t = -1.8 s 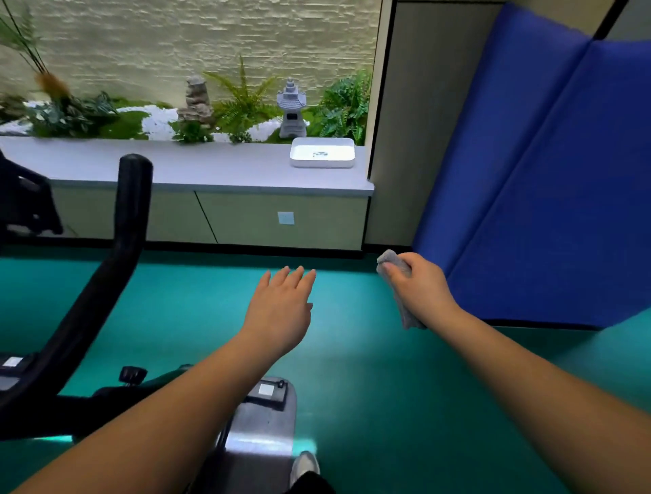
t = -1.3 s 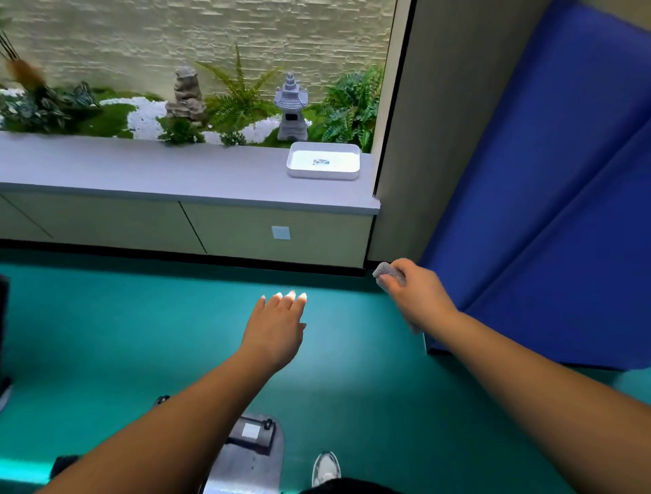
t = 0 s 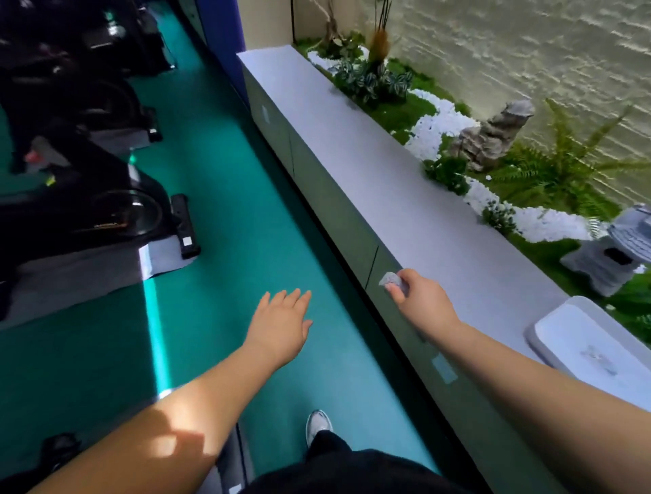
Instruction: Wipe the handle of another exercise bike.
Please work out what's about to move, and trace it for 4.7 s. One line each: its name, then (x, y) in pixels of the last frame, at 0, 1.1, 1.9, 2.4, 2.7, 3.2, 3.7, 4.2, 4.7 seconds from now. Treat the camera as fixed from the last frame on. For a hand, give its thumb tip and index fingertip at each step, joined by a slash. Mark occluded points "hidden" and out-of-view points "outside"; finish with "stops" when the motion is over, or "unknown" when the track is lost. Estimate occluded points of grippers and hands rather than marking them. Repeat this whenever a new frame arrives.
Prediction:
gray cleaning cloth: (393, 282) (190, 147) (3, 166) outside outside outside outside outside outside
left hand: (311, 317)/(308, 286) (170, 202)/(153, 198) (8, 224)/outside outside outside outside outside outside outside
right hand: (391, 281)/(397, 281) (185, 147)/(197, 150) outside/(8, 168) outside outside outside outside outside outside

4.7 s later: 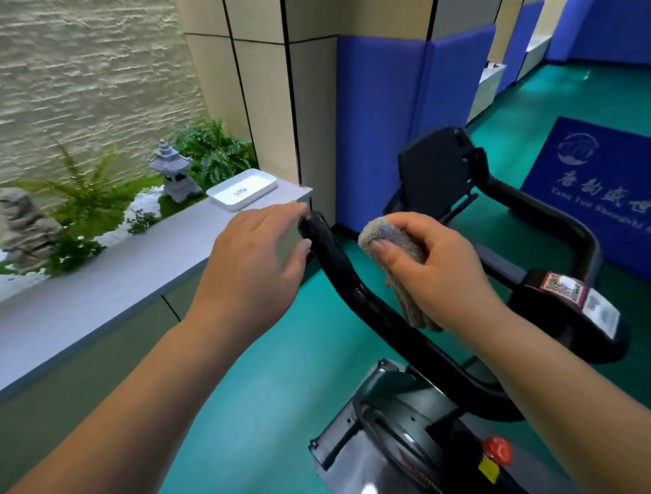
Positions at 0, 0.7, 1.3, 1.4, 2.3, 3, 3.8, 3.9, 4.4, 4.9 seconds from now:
gray cleaning cloth: (395, 257) (325, 229) (330, 229) (342, 244) (288, 221) (341, 243) (355, 272) (361, 283) (361, 287) (381, 300)
left hand: (305, 239)/(302, 204) (291, 242)/(308, 211) (273, 239)/(303, 209) (270, 240)/(303, 210) (232, 220)/(246, 183) (280, 235)/(303, 212) (321, 262)/(328, 246) (320, 262)/(328, 247) (308, 256)/(321, 243) (311, 261)/(323, 246)
right hand: (371, 242)/(370, 230) (325, 237)/(324, 203) (322, 232)/(317, 214) (333, 248)/(326, 227) (276, 205)/(290, 225) (342, 238)/(322, 228) (355, 271)/(341, 261) (361, 288)/(351, 272) (353, 298)/(361, 288) (367, 305)/(372, 297)

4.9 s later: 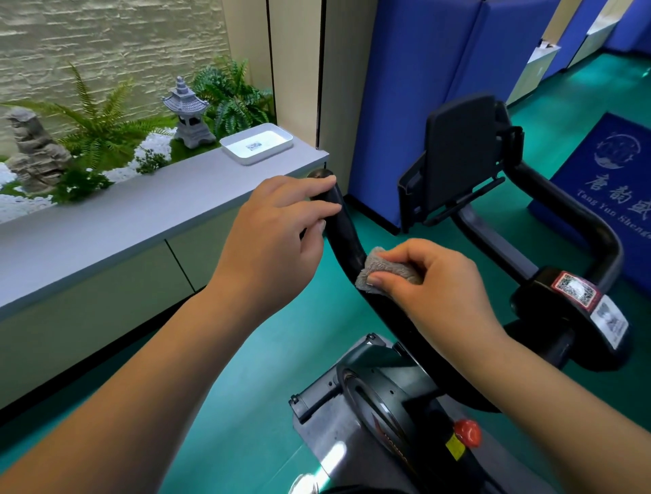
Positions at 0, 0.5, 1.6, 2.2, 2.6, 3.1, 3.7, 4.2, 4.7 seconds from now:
gray cleaning cloth: (382, 272) (389, 273) (394, 276) (408, 312) (423, 313) (428, 306) (442, 321) (474, 352) (481, 362)
left hand: (317, 220)/(331, 207) (324, 227)/(335, 211) (343, 255)/(349, 229) (342, 256)/(350, 226) (356, 279)/(354, 248) (365, 288)/(360, 261) (376, 289)/(366, 261) (388, 300)/(373, 263) (399, 311)/(391, 279)
right hand: (368, 275)/(375, 267) (373, 269)/(378, 264) (379, 266)/(382, 268) (388, 326)/(391, 302) (407, 317)/(406, 296) (409, 292)/(406, 288) (411, 297)/(401, 295) (445, 345)/(447, 339) (466, 360)/(463, 356)

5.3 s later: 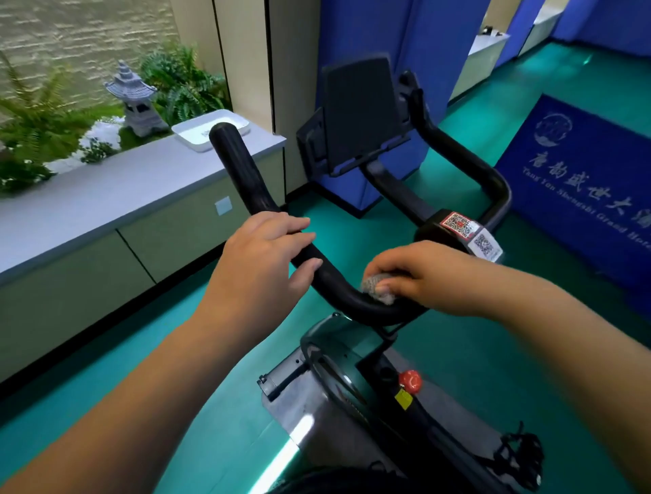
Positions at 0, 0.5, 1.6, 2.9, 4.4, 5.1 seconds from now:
gray cleaning cloth: (378, 288) (407, 277) (453, 296) (435, 318) (402, 342) (326, 353)
left hand: (314, 261)/(307, 238) (330, 260)/(323, 247) (334, 250)/(328, 247) (337, 254)/(333, 249) (332, 256)/(335, 253) (327, 266)/(339, 256)
right hand: (374, 287)/(364, 292) (406, 275)/(390, 270) (445, 266)/(452, 256) (448, 282)/(452, 270) (430, 304)/(417, 305) (369, 329)/(366, 330)

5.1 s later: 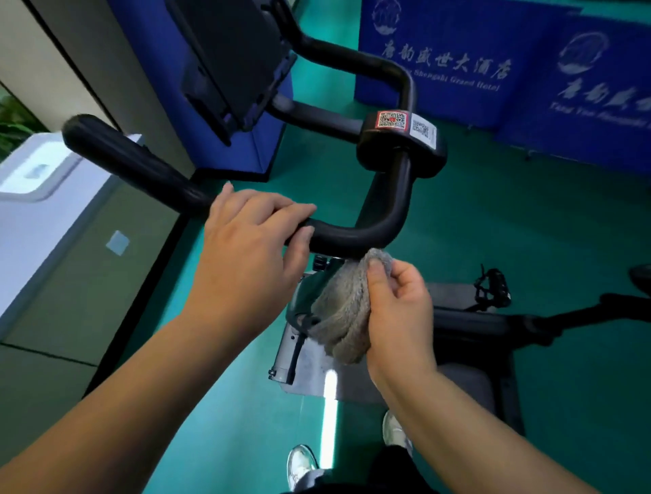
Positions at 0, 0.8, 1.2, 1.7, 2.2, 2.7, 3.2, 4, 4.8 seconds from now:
gray cleaning cloth: (348, 306) (340, 301) (268, 293) (277, 303) (282, 242) (204, 207) (267, 224) (251, 295) (207, 274)
left hand: (307, 224)/(308, 209) (258, 223)/(258, 194) (237, 208)/(238, 190) (233, 209)/(236, 192) (231, 208)/(236, 192) (164, 156)/(172, 149) (170, 155)/(179, 160) (168, 153)/(178, 159) (114, 138)/(139, 132)
right hand: (372, 260)/(371, 262) (368, 254)/(366, 259) (300, 251)/(303, 260) (300, 258)/(305, 263) (277, 233)/(292, 211) (201, 206)/(215, 188) (258, 221)/(271, 201) (285, 249)/(276, 251) (230, 240)/(222, 231)

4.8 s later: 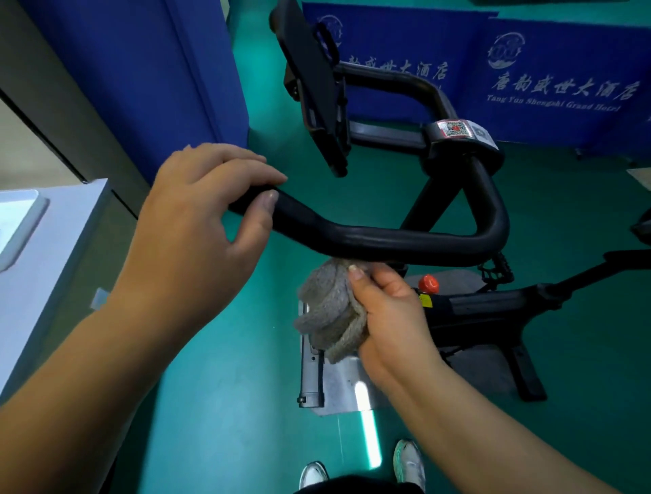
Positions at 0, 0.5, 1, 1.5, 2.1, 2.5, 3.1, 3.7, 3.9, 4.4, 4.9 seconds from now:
gray cleaning cloth: (332, 310) (292, 305) (269, 304) (415, 313) (442, 238) (416, 241) (440, 259) (489, 238) (491, 237) (473, 163) (488, 187)
left hand: (266, 185)/(277, 175) (265, 186)/(287, 173) (266, 188)/(288, 172) (299, 195)/(311, 194) (305, 192)/(317, 194) (302, 194)/(310, 193) (303, 189)/(309, 196) (417, 243)/(404, 235) (456, 237)/(439, 238) (450, 225)/(437, 236) (446, 224)/(427, 234)
right hand: (345, 270)/(339, 263) (299, 267)/(292, 258) (273, 254)/(264, 248) (429, 280)/(422, 268) (435, 238)/(440, 205) (327, 233)/(320, 201) (458, 236)/(436, 222) (483, 228)/(474, 200) (486, 222)/(474, 197) (476, 162)/(457, 148) (482, 192)/(465, 174)

